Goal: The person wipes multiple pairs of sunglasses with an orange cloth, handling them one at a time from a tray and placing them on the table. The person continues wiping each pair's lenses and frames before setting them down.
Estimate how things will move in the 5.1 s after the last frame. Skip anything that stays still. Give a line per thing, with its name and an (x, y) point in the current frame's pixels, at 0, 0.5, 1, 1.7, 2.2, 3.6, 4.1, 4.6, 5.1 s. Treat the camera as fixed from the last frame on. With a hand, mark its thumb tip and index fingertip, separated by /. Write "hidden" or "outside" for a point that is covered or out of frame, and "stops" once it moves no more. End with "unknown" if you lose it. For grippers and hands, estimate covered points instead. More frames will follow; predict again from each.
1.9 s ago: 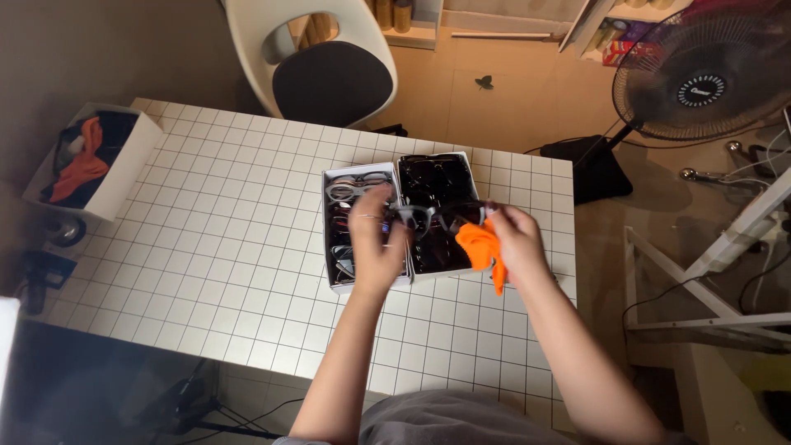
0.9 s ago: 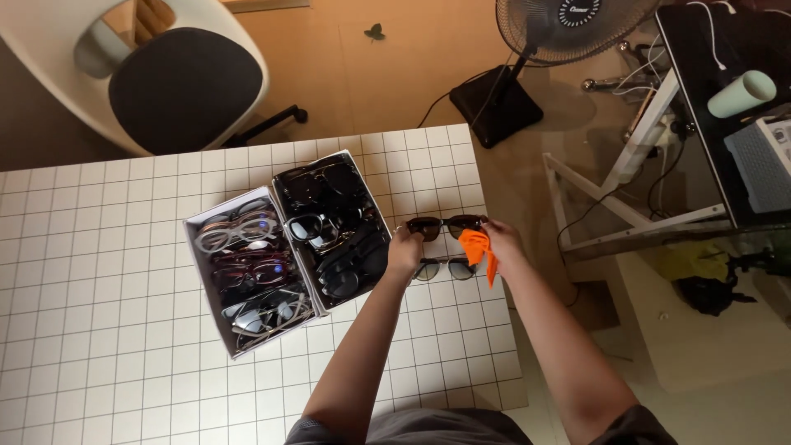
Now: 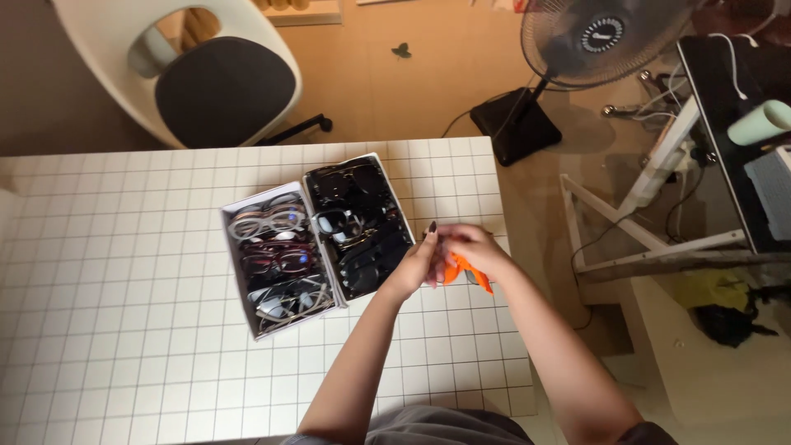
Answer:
orange cleaning cloth: (465, 269) (383, 313) (341, 347) (301, 328) (289, 317) (416, 234) (416, 225) (435, 204) (485, 214)
black sunglasses: (349, 222) (349, 222) (349, 222) (349, 222) (349, 222) (366, 217) (374, 215) (399, 187) (454, 193)
left hand: (429, 230)/(445, 256) (301, 275)/(366, 302) (250, 319)/(328, 335) (275, 328)/(290, 320) (255, 311)/(261, 304) (339, 221)/(335, 206) (344, 210)/(341, 208) (364, 181)/(365, 180) (414, 188)/(412, 182)
right hand: (444, 243)/(434, 235) (352, 300)/(349, 293) (306, 342)/(304, 330) (289, 346)/(285, 332) (274, 328)/(266, 311) (407, 210)/(408, 201) (404, 201)/(410, 202) (437, 172)/(429, 175) (491, 182)/(486, 187)

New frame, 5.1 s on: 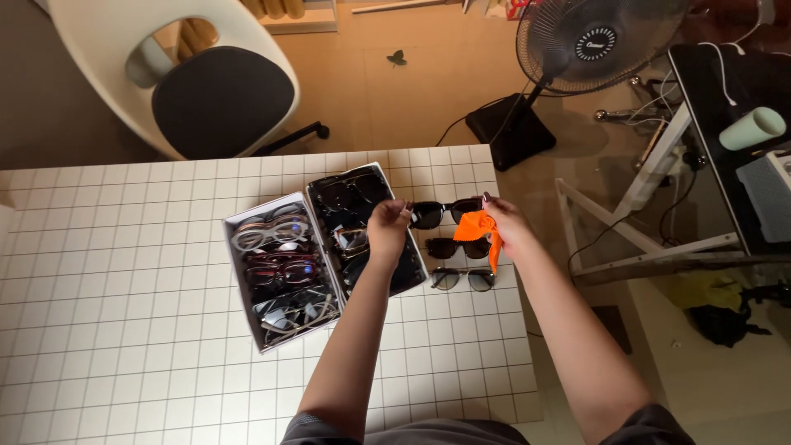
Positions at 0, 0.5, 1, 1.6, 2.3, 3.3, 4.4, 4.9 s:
orange cleaning cloth: (480, 231) (488, 235) (488, 244) (415, 249) (413, 259) (387, 354) (331, 318) (301, 319)
black sunglasses: (446, 211) (458, 217) (453, 224) (462, 230) stops
amber-lens sunglasses: (373, 262) (373, 262) (373, 262) (373, 262) (356, 256) (332, 338) (275, 321) (229, 322)
left hand: (405, 206)/(402, 200) (432, 220)/(419, 208) (439, 220)/(421, 223) (329, 267)/(328, 261) (320, 274)/(324, 270) (217, 365)/(269, 354) (212, 349)/(235, 329) (176, 348)/(182, 332)
right hand: (485, 198)/(480, 202) (492, 209)/(487, 211) (485, 220)/(487, 214) (398, 226)/(387, 217) (383, 234)/(384, 230) (425, 316)/(395, 316) (303, 275)/(307, 275) (268, 286)/(274, 288)

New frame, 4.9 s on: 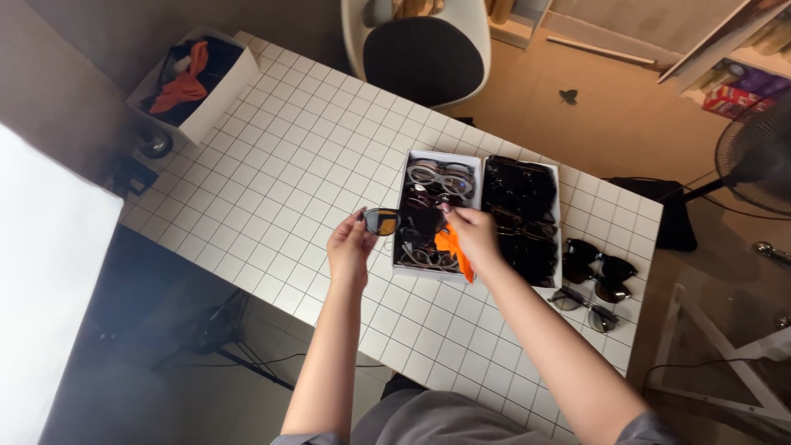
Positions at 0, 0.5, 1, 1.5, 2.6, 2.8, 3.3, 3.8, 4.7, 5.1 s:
orange cleaning cloth: (454, 248) (385, 242) (371, 246) (409, 239) (553, 249) (562, 236) (540, 255) (524, 267) (535, 248) (510, 247)
amber-lens sunglasses: (402, 221) (344, 208) (341, 216) (329, 219) stops
round black sunglasses: (519, 253) (519, 253) (519, 253) (519, 253) (513, 223) (521, 204) (492, 222) (492, 228) (466, 233) (457, 221)
left hand: (359, 219)/(365, 210) (306, 213)/(309, 207) (308, 223)/(307, 220) (367, 215)/(362, 208) (485, 214)/(486, 210) (483, 182)/(490, 188) (401, 205)/(435, 214) (392, 222)/(439, 223) (450, 260)/(445, 230) (454, 252)/(436, 228)
right hand: (445, 209)/(442, 214) (373, 216)/(378, 197) (364, 224)/(371, 205) (406, 216)/(399, 208) (545, 219)/(550, 220) (563, 203)/(556, 200) (589, 231)/(548, 229) (581, 235)/(546, 224) (523, 222)/(514, 214) (520, 222)/(514, 213)

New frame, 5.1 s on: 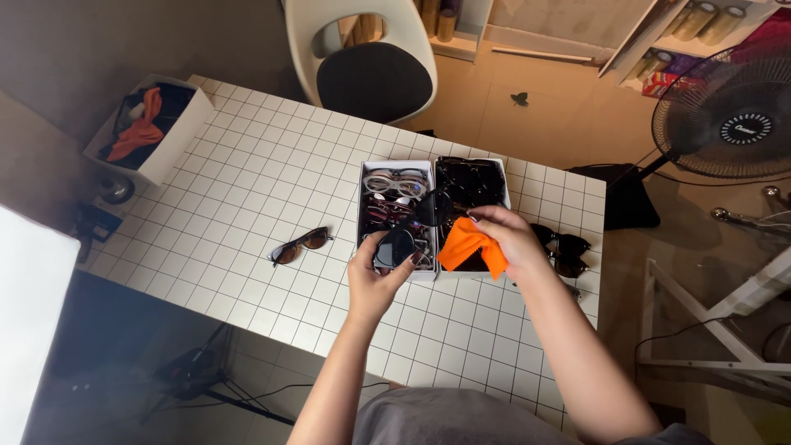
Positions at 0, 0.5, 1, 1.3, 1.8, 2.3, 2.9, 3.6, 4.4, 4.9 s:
orange cleaning cloth: (472, 246) (479, 221) (470, 210) (467, 234) (476, 228) (476, 220) (494, 224) (486, 229) (474, 226) (481, 226)
round black sunglasses: (415, 227) (425, 230) (433, 233) (439, 232) (442, 233) (428, 226) (436, 227) (429, 225) (450, 237) (449, 236)
left hand: (415, 257)/(396, 237) (427, 258)/(407, 237) (438, 264)/(416, 241) (443, 262)/(421, 239) (446, 266)/(422, 242) (434, 257)/(410, 236) (440, 260)/(416, 236) (436, 259)/(411, 236) (456, 272)/(433, 239) (454, 273)/(432, 240)
right hand: (478, 221)/(471, 213) (495, 205)/(495, 195) (508, 196)/(509, 183) (481, 216)/(464, 208) (487, 210)/(467, 205) (500, 204)/(469, 193) (503, 201)/(481, 188) (515, 215)/(486, 205) (461, 228)/(464, 211) (460, 237)/(462, 215)

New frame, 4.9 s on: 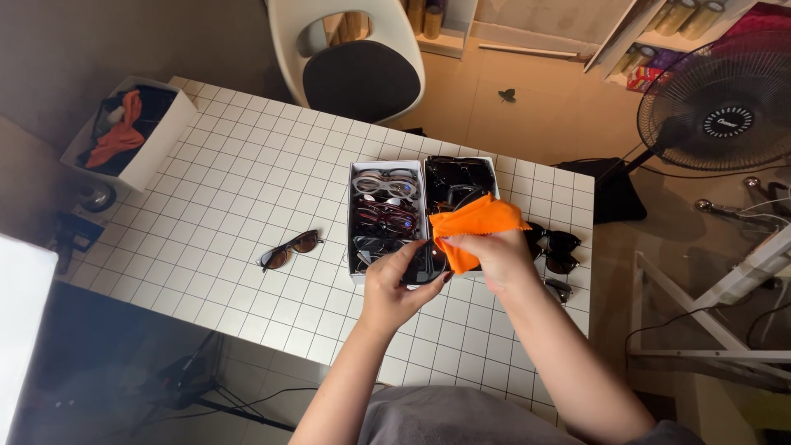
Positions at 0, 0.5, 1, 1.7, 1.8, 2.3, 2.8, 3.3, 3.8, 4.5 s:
orange cleaning cloth: (473, 227) (476, 231) (485, 230) (491, 240) (496, 241) (488, 230) (476, 228) (500, 240) (497, 238) (509, 232)
left hand: (447, 276)/(424, 243) (439, 281)/(420, 244) (429, 279)/(410, 239) (429, 283)/(413, 244) (430, 289)/(417, 251) (451, 288)/(431, 249) (452, 287)/(431, 249) (445, 290)/(426, 247) (435, 279)/(415, 240) (446, 287)/(425, 246)
right hand: (452, 239)/(454, 216) (461, 241)/(463, 218) (489, 224)/(482, 208) (481, 248)/(478, 228) (492, 249)/(489, 222) (488, 216)/(485, 206) (483, 221)/(480, 205) (494, 250)/(487, 235) (509, 235)/(500, 208) (505, 243)/(498, 217)

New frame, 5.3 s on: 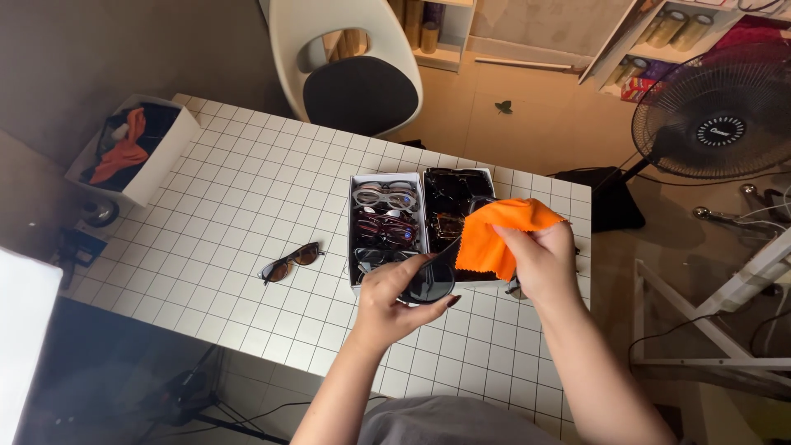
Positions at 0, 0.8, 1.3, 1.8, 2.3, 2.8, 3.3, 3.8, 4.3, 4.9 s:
orange cleaning cloth: (499, 234) (508, 235) (504, 239) (521, 221) (447, 260) (464, 257) (462, 257) (461, 254) (455, 260) (490, 260)
round black sunglasses: (455, 251) (451, 245) (456, 248) (468, 238) (460, 207) (458, 212) (463, 215) (470, 216) (473, 211) (469, 220)
left hand: (453, 295)/(431, 256) (446, 289)/(426, 244) (454, 298)/(437, 252) (459, 299)/(443, 241) (450, 269)/(436, 219) (458, 276)/(443, 217) (450, 273)/(444, 224) (451, 285)/(452, 252) (463, 276)/(457, 256) (460, 282)/(447, 222)
right hand: (499, 225)/(495, 213) (509, 242)/(501, 219) (500, 252)/(498, 214) (551, 214)/(535, 193) (432, 267)/(430, 233) (466, 274)/(448, 237) (470, 250)/(459, 231) (481, 235)/(470, 229) (465, 245)/(451, 233) (492, 258)/(479, 240)

